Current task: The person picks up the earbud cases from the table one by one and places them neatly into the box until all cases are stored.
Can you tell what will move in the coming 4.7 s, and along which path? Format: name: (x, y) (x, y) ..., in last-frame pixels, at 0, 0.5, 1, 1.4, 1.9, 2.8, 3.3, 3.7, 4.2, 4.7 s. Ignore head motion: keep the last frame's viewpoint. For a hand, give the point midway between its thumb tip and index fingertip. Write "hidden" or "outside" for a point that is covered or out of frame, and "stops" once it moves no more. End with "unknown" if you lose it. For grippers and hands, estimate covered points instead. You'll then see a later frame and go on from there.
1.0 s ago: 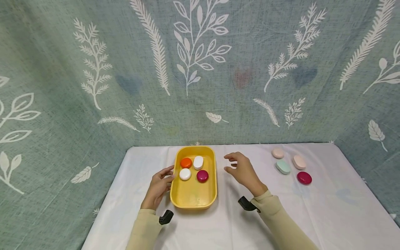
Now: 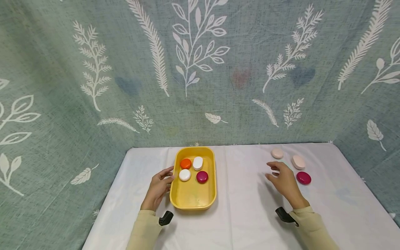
oval mint green case: (282, 167) (282, 167) (282, 166) (282, 167) (281, 166) (274, 169) (265, 168) (255, 167) (243, 167) (231, 167)
right hand: (263, 171) (277, 170) (282, 169) (281, 169) (278, 168) (270, 170) (261, 169) (252, 168) (239, 168) (226, 168)

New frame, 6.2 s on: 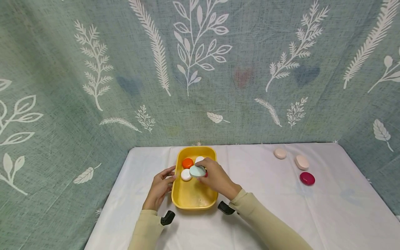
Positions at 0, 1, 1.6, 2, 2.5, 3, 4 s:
oval mint green case: (198, 171) (186, 178) (184, 180) (186, 186) (190, 186) stops
right hand: (192, 174) (181, 181) (179, 183) (179, 183) (188, 177) (211, 167) (269, 171)

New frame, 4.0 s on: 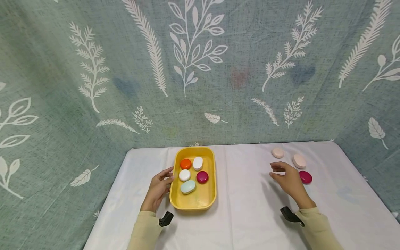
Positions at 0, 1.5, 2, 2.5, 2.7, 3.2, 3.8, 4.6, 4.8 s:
round magenta case: (306, 177) (304, 177) (304, 177) (297, 176) (290, 174) (270, 171) (248, 171) (225, 171) (221, 172)
right hand: (267, 171) (304, 176) (301, 178) (292, 176) (286, 175) (266, 173) (243, 173) (219, 173) (215, 174)

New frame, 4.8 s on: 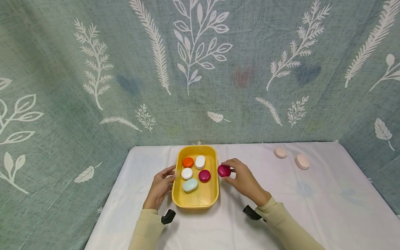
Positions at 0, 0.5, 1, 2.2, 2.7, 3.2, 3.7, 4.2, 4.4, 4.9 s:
round magenta case: (224, 171) (215, 173) (207, 177) (204, 188) stops
right hand: (218, 173) (208, 176) (199, 180) (196, 187) (218, 172) (250, 165) (272, 163) (289, 161) (292, 160) (298, 160)

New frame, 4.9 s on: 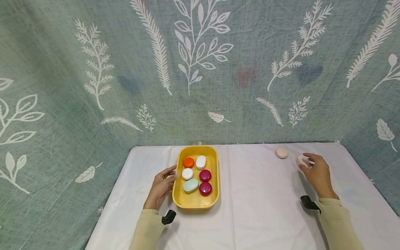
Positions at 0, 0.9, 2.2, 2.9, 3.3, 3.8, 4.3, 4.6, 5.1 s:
oval pale pink case: (303, 162) (303, 162) (298, 162) (282, 163) (271, 165) (259, 168) (246, 170) (239, 172) (226, 172)
right hand: (299, 160) (300, 162) (294, 163) (277, 163) (267, 165) (254, 169) (241, 172) (233, 173) (220, 174)

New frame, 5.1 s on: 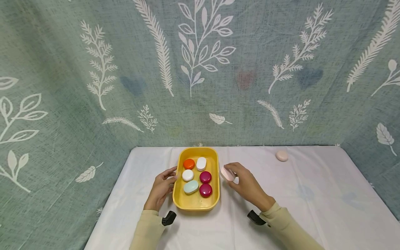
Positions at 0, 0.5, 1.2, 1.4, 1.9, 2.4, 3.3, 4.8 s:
oval pale pink case: (227, 174) (217, 175) (201, 180) (198, 182) (193, 188) (189, 196) (191, 201) (191, 201)
right hand: (221, 175) (210, 177) (193, 183) (190, 185) (186, 191) (182, 199) (188, 192) (271, 159)

